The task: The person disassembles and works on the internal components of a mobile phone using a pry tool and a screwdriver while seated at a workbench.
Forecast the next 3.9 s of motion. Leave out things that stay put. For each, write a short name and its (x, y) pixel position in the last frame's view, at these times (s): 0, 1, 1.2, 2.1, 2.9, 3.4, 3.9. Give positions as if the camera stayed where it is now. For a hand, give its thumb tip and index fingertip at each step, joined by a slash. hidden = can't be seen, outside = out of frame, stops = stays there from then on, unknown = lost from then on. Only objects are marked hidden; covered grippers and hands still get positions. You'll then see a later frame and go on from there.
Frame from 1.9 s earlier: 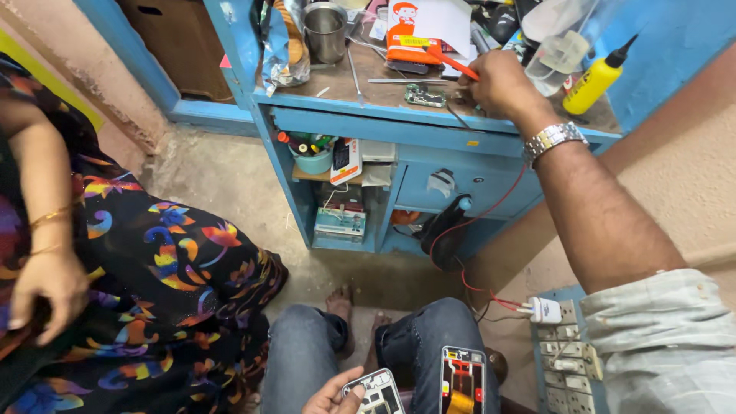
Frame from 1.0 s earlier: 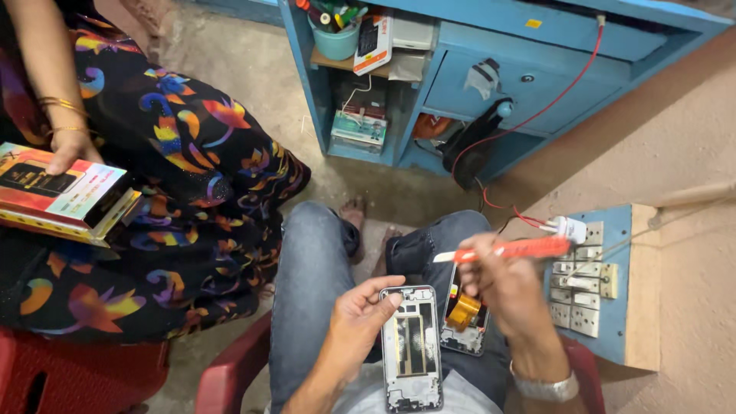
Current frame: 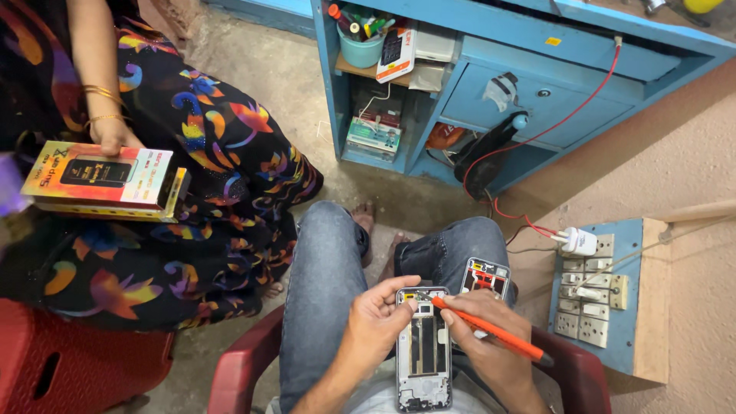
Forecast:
orange utility knife: (492, 330) (505, 300) (505, 302) (499, 291) (509, 299) (485, 349) (481, 352)
left hand: (414, 304)/(419, 281) (424, 307)/(426, 285) (425, 309)/(417, 274) (426, 310)/(406, 266) (425, 307)/(403, 263) (418, 306)/(398, 266) (419, 309)/(396, 267)
right hand: (447, 314)/(448, 300) (463, 307)/(460, 296) (462, 308)/(458, 297) (460, 306)/(455, 294) (466, 301)/(465, 288) (445, 318)/(456, 314) (439, 321)/(451, 319)

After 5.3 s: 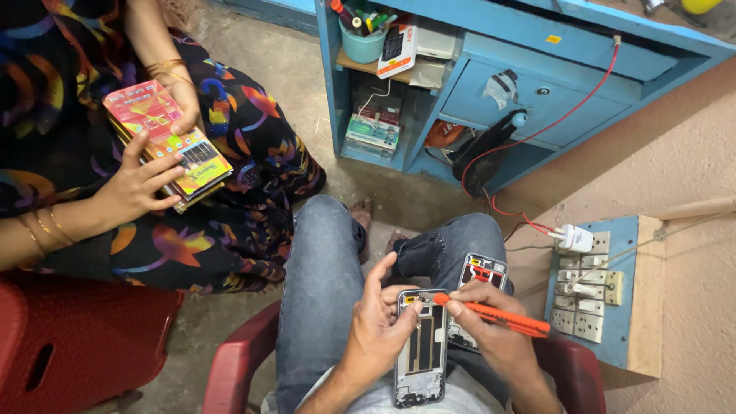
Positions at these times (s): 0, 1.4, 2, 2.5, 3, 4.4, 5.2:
orange utility knife: (492, 314) (499, 302) (502, 286) (503, 289) (495, 282) stops
left hand: (417, 306)/(389, 257) (421, 310)/(400, 257) (425, 313)/(407, 259) (424, 315)/(409, 259) (424, 317)/(409, 262) (423, 319)/(408, 265) (420, 313)/(415, 278)
right hand: (453, 309)/(454, 303) (460, 304)/(458, 300) (463, 298)/(459, 296) (463, 303)/(458, 298) (459, 299)/(457, 296) (457, 295)/(456, 298) (461, 285)/(459, 289)

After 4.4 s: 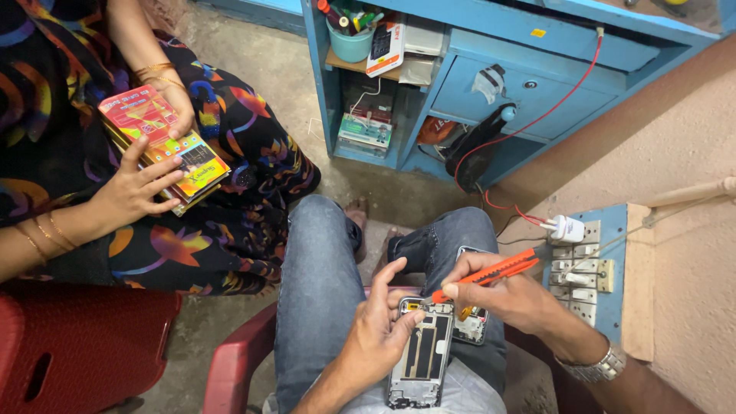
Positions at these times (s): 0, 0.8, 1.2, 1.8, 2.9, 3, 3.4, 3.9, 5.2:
orange utility knife: (485, 276) (485, 275) (539, 254) (447, 316) (450, 272) (449, 271) (445, 266) (447, 268) (441, 280)
grey phone frame with black centre: (421, 352) (418, 350) (416, 345) (416, 342) (414, 336) stops
left hand: (418, 315)/(402, 262) (415, 309)/(409, 275) (412, 307)/(414, 288) (411, 306)/(415, 282) (408, 295)/(414, 287) (407, 294)/(412, 288) (410, 292)/(413, 289) (410, 292)/(411, 292) (409, 298)/(414, 297)
right hand: (452, 290)/(451, 293) (455, 280)/(454, 284) (517, 248)/(508, 264) (425, 313)/(429, 294) (417, 286)/(410, 280) (416, 287)/(410, 283) (420, 288)/(414, 289) (423, 287)/(417, 287) (428, 295)/(426, 288)

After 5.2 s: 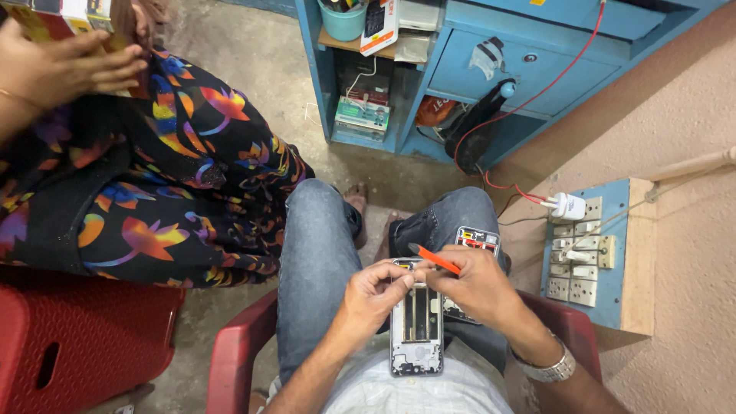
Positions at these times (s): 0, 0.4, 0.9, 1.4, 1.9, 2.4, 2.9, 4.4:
orange utility knife: (440, 262) (442, 326) (434, 321) (414, 328) (420, 324) (451, 266) (436, 262) (441, 250)
left hand: (409, 280)/(415, 280) (403, 274)/(408, 274) (401, 273)/(408, 274) (399, 268)/(404, 269) (401, 271)/(406, 273) (407, 275)/(411, 276) stops
right hand: (428, 277)/(426, 270) (443, 328)/(437, 306) (441, 331)/(438, 307) (425, 309)/(430, 299) (432, 331)/(432, 308) (424, 281)/(422, 278) (423, 280)/(418, 272) (425, 275)/(420, 269)

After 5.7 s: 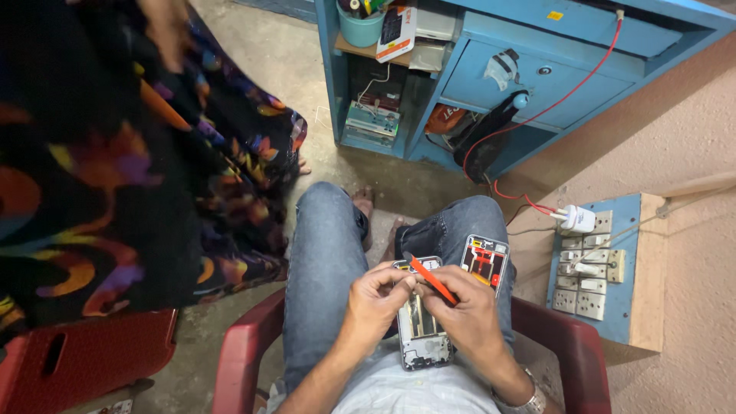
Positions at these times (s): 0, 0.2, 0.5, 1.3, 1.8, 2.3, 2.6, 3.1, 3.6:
orange utility knife: (434, 282) (437, 282) (434, 284) (418, 284) (424, 282) (439, 263) (434, 255) (445, 239) (460, 252)
grey phone frame with black centre: (423, 313) (423, 314) (423, 314) (416, 278) (420, 277) (416, 269) (415, 266) (424, 277) (441, 281)
left hand: (412, 281)/(417, 285) (412, 283)/(418, 285) (408, 283)/(413, 287) (409, 275)/(410, 265) (413, 271)/(412, 264) (411, 270)/(411, 265) (414, 268)/(411, 265) (418, 249)/(420, 249) (434, 245)/(438, 250)
right hand: (422, 292)/(420, 277) (423, 292)/(421, 276) (427, 294)/(426, 277) (426, 285)/(421, 272) (428, 280)/(428, 266) (422, 274)/(424, 268) (420, 270)/(423, 267) (431, 257)/(431, 253) (443, 253)/(447, 237)

